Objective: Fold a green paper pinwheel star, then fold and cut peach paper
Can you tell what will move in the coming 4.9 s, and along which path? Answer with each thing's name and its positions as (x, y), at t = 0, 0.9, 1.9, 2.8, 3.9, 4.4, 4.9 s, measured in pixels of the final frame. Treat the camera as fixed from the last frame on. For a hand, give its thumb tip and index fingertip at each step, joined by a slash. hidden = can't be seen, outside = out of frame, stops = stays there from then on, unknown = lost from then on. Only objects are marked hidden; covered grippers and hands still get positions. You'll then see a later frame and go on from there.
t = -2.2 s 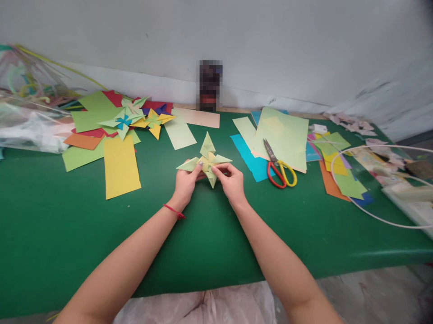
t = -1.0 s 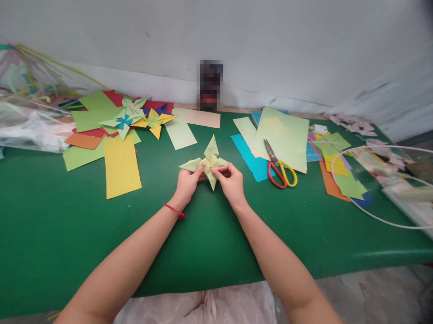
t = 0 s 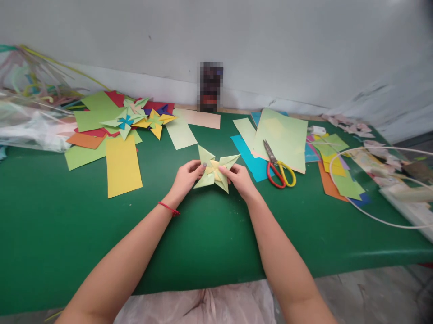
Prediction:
left hand: (207, 165)/(209, 164) (210, 169)/(211, 170) (214, 173)/(212, 172) (217, 177)/(213, 173) (213, 172)/(210, 167) stops
right hand: (221, 168)/(219, 172) (217, 169)/(215, 164) stops

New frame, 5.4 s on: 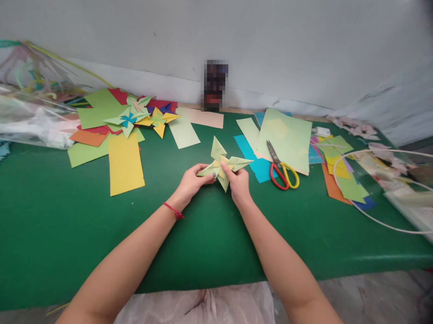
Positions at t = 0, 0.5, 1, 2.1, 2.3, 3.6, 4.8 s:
left hand: (217, 175)/(214, 168) (215, 173)/(211, 167) (215, 173)/(211, 168) (209, 167)/(211, 167) (212, 170)/(211, 167) (197, 157)/(207, 160) (215, 176)/(212, 174)

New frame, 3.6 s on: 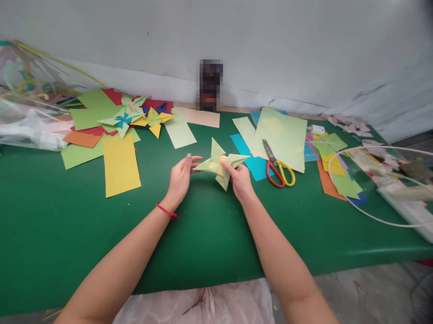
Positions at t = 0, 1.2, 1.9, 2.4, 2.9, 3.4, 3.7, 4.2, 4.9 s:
left hand: (193, 157)/(203, 160) (212, 175)/(209, 173) (212, 175)/(210, 174) (213, 176)/(208, 174) (213, 178)/(212, 181) (215, 176)/(214, 178) (214, 175)/(210, 181) (214, 177)/(211, 176) (211, 171)/(209, 169)
right hand: (223, 162)/(221, 160) (218, 165)/(217, 162) (212, 171)/(211, 166) (213, 170)/(213, 166) (211, 172)/(211, 167) (213, 172)/(212, 169) (214, 172)/(213, 167) (218, 168)/(217, 167) (219, 167)/(218, 168)

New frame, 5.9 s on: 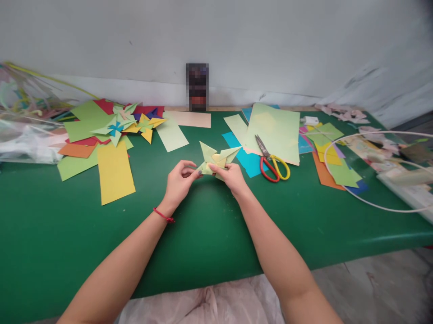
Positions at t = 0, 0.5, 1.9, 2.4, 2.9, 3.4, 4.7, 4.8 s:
green paper pinwheel star with pale yellow center: (216, 159) (215, 159) (211, 164) (211, 164) (208, 166) (207, 167) stops
left hand: (202, 171)/(196, 167) (200, 170)/(197, 166) (202, 175)/(204, 168) (201, 175)/(202, 166) (204, 179)/(203, 170) (205, 176)/(205, 172) (197, 169)/(197, 172) (196, 168)/(196, 173)
right hand: (211, 166)/(212, 173) (206, 173)/(207, 162) (203, 176)/(205, 171) (206, 171)/(203, 171) (204, 171)/(202, 170) (202, 174)/(202, 171) (209, 163)/(202, 173) (216, 158)/(202, 168)

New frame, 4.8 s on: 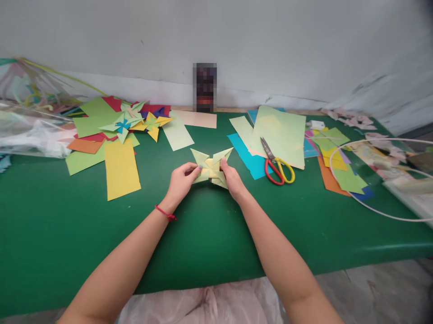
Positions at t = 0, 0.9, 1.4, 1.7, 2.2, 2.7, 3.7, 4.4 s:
green paper pinwheel star with pale yellow center: (210, 167) (207, 166) (206, 167) (206, 168) (205, 168) (204, 169) (222, 155) (215, 155)
left hand: (202, 168)/(201, 172) (197, 164)/(198, 171) (196, 162)/(199, 166) (195, 162)/(198, 168) (195, 162)/(199, 165) (194, 161)/(194, 171) (178, 155)/(190, 157) (200, 167)/(203, 159)
right hand: (222, 158)/(207, 168) (214, 168)/(212, 171) (214, 170)/(212, 174) (214, 170)/(212, 175) (213, 172)/(213, 176) (212, 173)/(210, 177) (227, 163)/(228, 150) (222, 162)/(219, 163)

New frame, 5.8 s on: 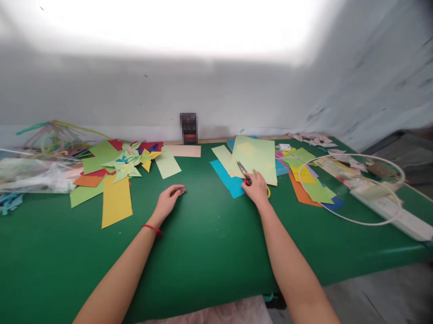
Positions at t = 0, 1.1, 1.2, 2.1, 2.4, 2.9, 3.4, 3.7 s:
left hand: (182, 190)/(186, 187) (243, 178)/(242, 173) (242, 178)/(242, 174) (242, 178)/(237, 165) (243, 177)/(238, 167) (245, 175)/(244, 170) (243, 168)/(240, 163) (243, 173)/(243, 161)
right hand: (245, 182)/(246, 174) (251, 179)/(249, 174) (253, 179)/(249, 176) (251, 182)/(247, 174) (249, 180)/(246, 174) (256, 171)/(253, 170) (250, 173)/(246, 171) (249, 173)/(245, 170)

